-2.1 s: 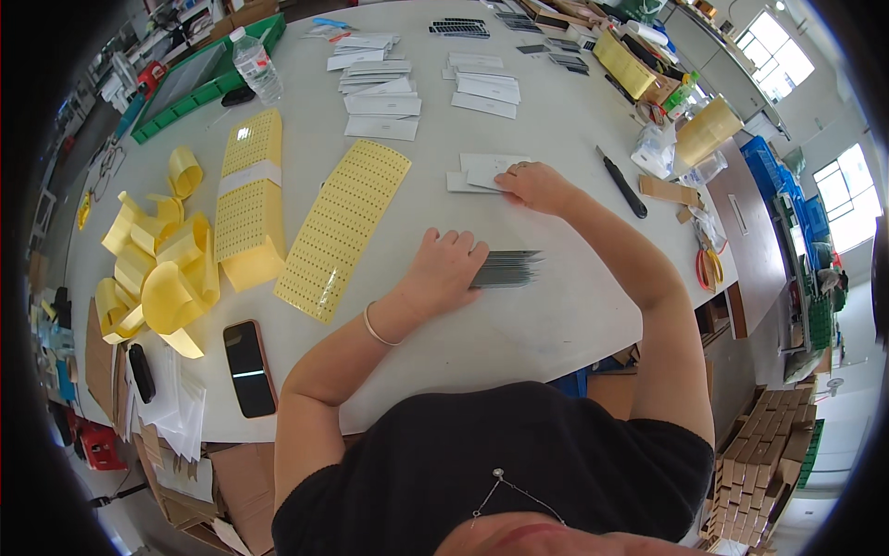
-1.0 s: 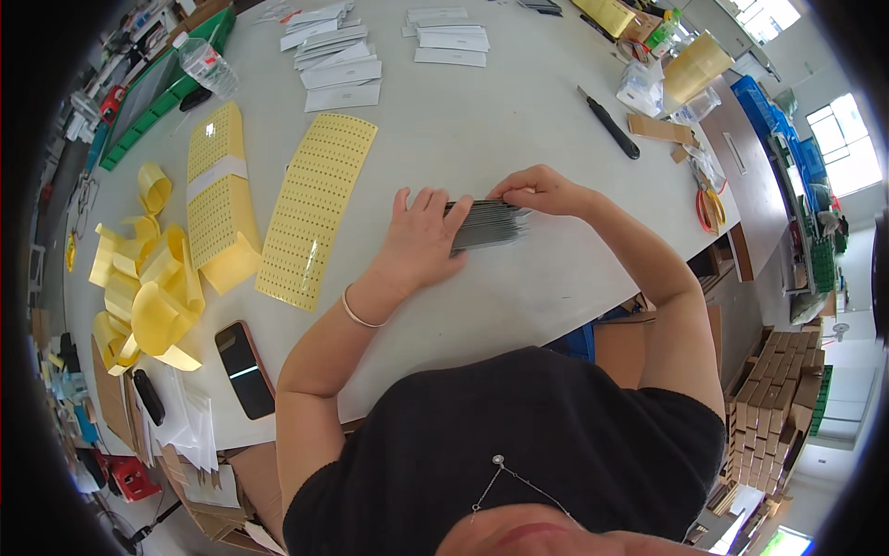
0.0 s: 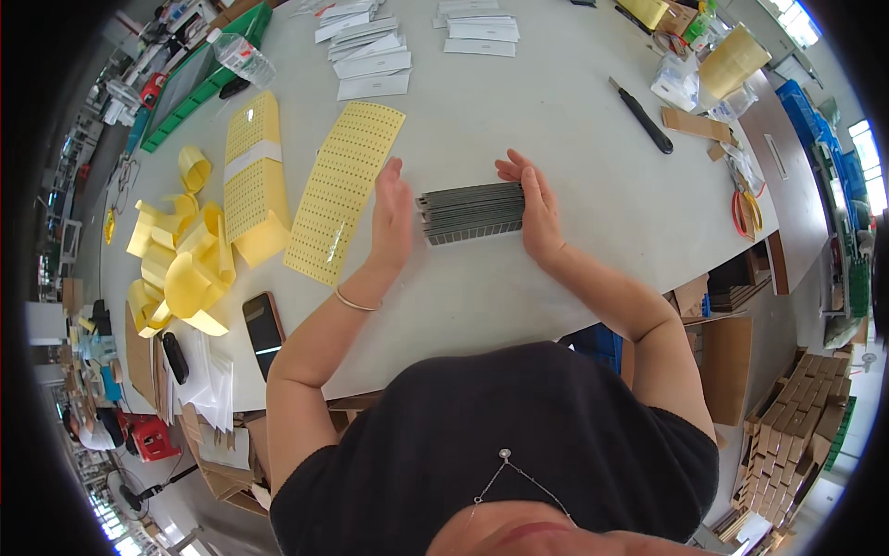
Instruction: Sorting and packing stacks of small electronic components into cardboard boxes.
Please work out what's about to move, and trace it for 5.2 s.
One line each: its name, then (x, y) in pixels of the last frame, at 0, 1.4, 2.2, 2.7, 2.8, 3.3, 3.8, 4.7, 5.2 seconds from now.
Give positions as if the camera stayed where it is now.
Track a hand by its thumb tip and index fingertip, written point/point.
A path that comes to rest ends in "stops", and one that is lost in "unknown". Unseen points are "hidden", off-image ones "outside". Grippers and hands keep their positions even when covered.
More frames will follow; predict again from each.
stack of thin dark panels: (474, 213) (468, 223) stops
left hand: (434, 195)/(412, 154) (454, 236)/(475, 205) (461, 248)/(496, 227) stops
right hand: (528, 167)/(508, 152) (484, 227)/(479, 193) (466, 199)/(452, 172) (461, 188)/(451, 179) (454, 181)/(445, 165) (458, 180)/(447, 170) (455, 175)/(448, 171) (453, 167)/(449, 172) (452, 164)/(450, 172)

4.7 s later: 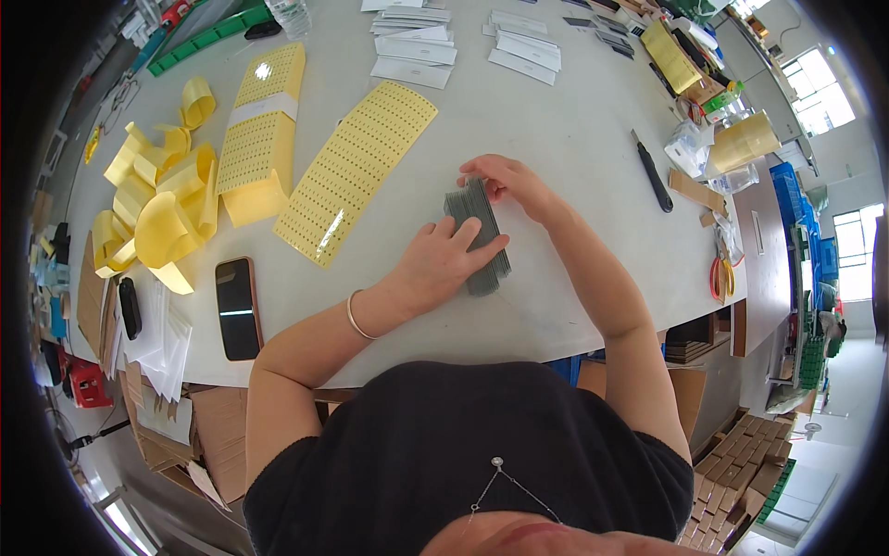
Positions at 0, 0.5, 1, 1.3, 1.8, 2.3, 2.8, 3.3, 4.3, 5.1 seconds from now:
left hand: (466, 257)/(501, 242) (464, 257)/(501, 240) (465, 257)/(501, 239) (464, 256)/(499, 237) (446, 251)/(471, 214) (444, 251)/(469, 218) (449, 247)/(472, 216) (448, 247)/(467, 219) (443, 251)/(461, 226) (443, 250)/(458, 228)
right hand: (474, 175)/(468, 179) (477, 172)/(470, 179) (469, 183)/(466, 186) (473, 162)/(465, 170) (485, 235)/(485, 197) (484, 248)/(484, 198) (482, 245)/(484, 203) (471, 254)/(484, 207) (470, 255)/(479, 213) (472, 254)/(479, 212)

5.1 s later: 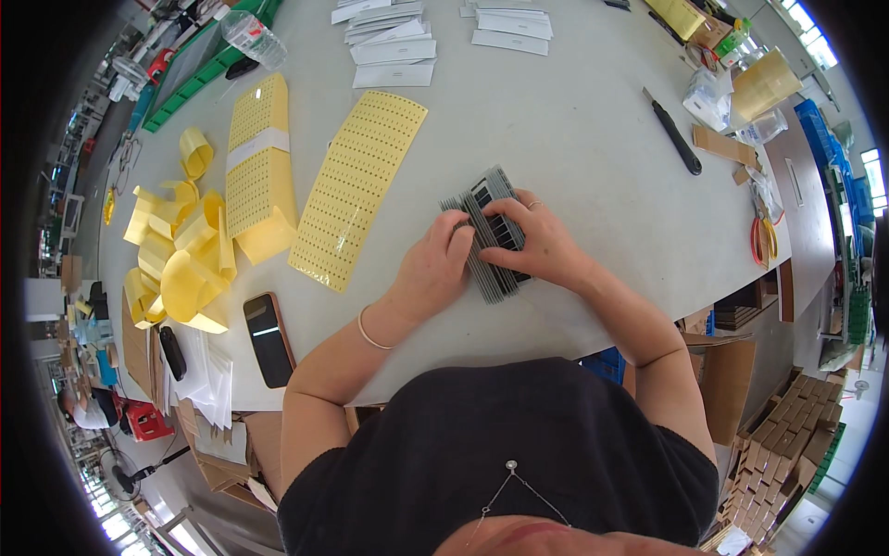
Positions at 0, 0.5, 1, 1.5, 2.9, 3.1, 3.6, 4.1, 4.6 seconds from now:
stack of thin dark panels: (488, 235) (488, 235) (491, 234) (489, 235) (492, 233) (491, 235) (490, 229) (493, 232) (607, 263)
left hand: (458, 254)/(468, 231) (458, 254)/(470, 231) (461, 251)/(466, 234) (453, 251)/(457, 242) (425, 228)/(447, 196) (412, 215)/(419, 183) (451, 217)/(469, 172) (465, 220)/(515, 183) (575, 260)/(586, 232)
right hand: (488, 255)/(489, 209) (497, 246)/(485, 205) (482, 265)/(481, 218) (484, 261)/(482, 214) (482, 259)/(479, 214) (482, 261)/(479, 216) (483, 255)/(479, 209) (524, 269)/(524, 197) (614, 295)/(648, 244)

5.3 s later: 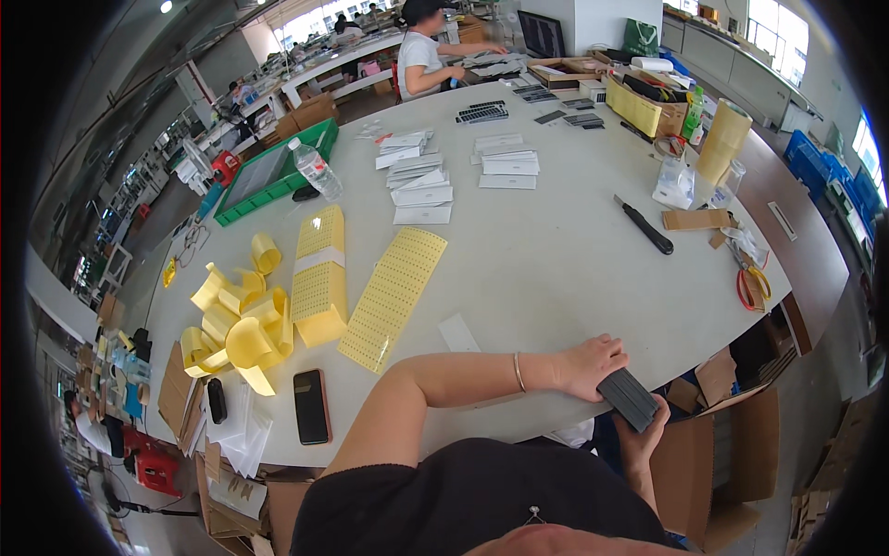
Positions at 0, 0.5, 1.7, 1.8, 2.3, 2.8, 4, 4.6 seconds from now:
stack of thin dark panels: (626, 398) (631, 410) (764, 477) (756, 486) (723, 501) (713, 493) (706, 498) (698, 498)
left hand: (604, 395)/(619, 368) (604, 405)/(626, 377) (610, 410)/(637, 378) (609, 406)/(638, 376) (604, 404)/(637, 379) (601, 403)/(635, 380) (597, 401)/(630, 379) (592, 398)/(623, 376)
right hand: (620, 417)/(653, 396) (618, 429)/(660, 400) (753, 489)/(776, 489) (747, 496)/(771, 492) (718, 508)/(737, 499) (703, 500)/(718, 491) (694, 495)/(712, 503) (686, 498)/(695, 503)

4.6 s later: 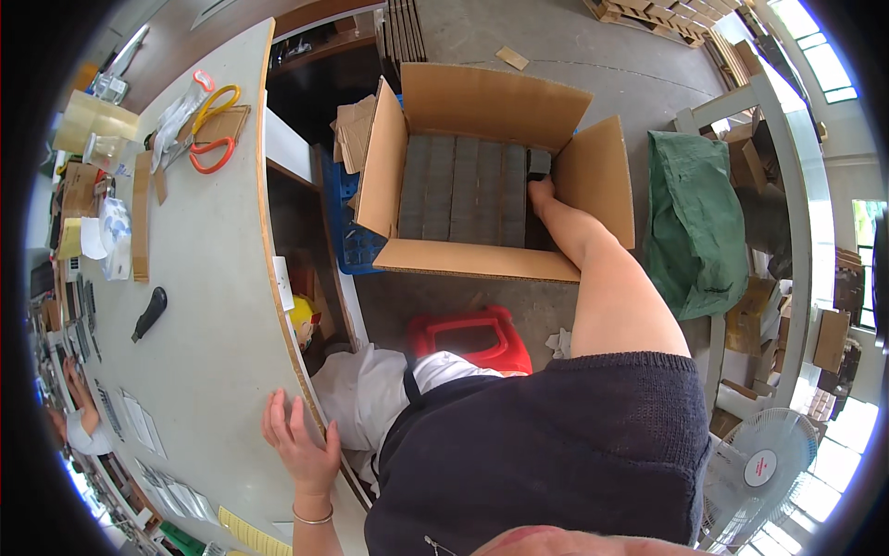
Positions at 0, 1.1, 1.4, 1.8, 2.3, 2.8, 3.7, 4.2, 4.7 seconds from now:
right hand: (531, 183)/(544, 166) (523, 183)/(534, 169) (523, 185)/(534, 169) (525, 183)/(536, 166) (526, 180)/(543, 164) (527, 182)/(538, 165) (521, 182)/(530, 175) (545, 145)/(544, 147) (272, 258)/(261, 271)

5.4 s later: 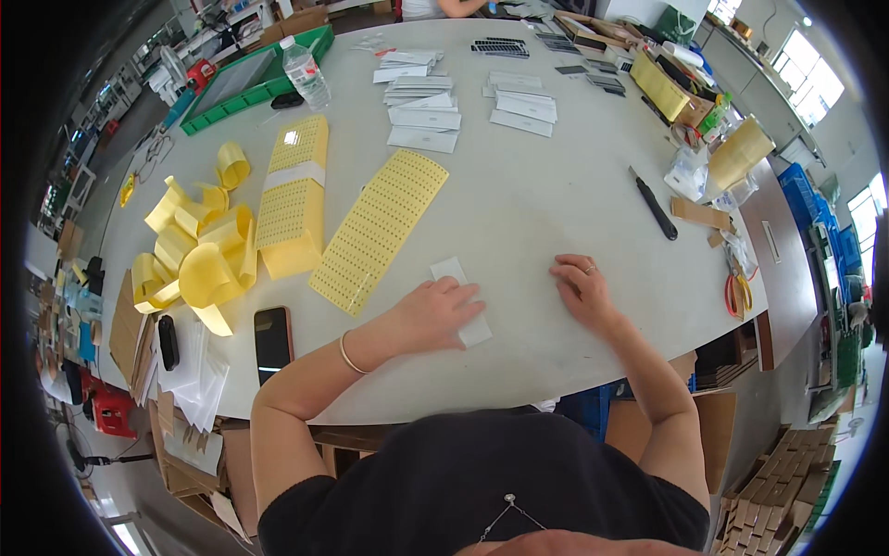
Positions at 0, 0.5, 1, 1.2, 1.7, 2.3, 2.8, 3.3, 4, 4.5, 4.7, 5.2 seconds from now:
single white panel: (461, 302) (482, 296) stops
fanned pile of white panels: (521, 103) (521, 103) (521, 103) (521, 103) (517, 106) (509, 179) (501, 213) stops
large fanned pile of white panels: (422, 114) (422, 114) (422, 114) (422, 114) (422, 114) (422, 114) (422, 114) (428, 119) (427, 128) (439, 141) (443, 158) (439, 159)
yellow sticker sheet: (376, 229) (376, 229) (376, 229) (376, 229) (376, 229) (376, 229) (376, 229) (352, 238) (353, 236) (352, 239) stops
left hand: (457, 346)/(479, 303) (499, 323)/(490, 295) (507, 310)/(496, 283) (506, 314)/(497, 285) (508, 318)/(500, 290) (519, 326)/(509, 300) (476, 252)/(466, 206) (423, 227)/(400, 198) (418, 225)/(397, 198) (416, 227)/(395, 212) (412, 227)/(396, 215) (416, 229)/(400, 221)
right hand: (562, 282)/(554, 273) (564, 276)/(557, 268) (551, 130)/(552, 122) (532, 96)/(538, 90) (504, 90)/(519, 82) (497, 162)/(508, 141) (481, 181)/(490, 169) (426, 97)/(438, 83) (415, 117)/(420, 97) (432, 141)/(429, 118) (441, 151)/(437, 129) (403, 123)/(402, 101)

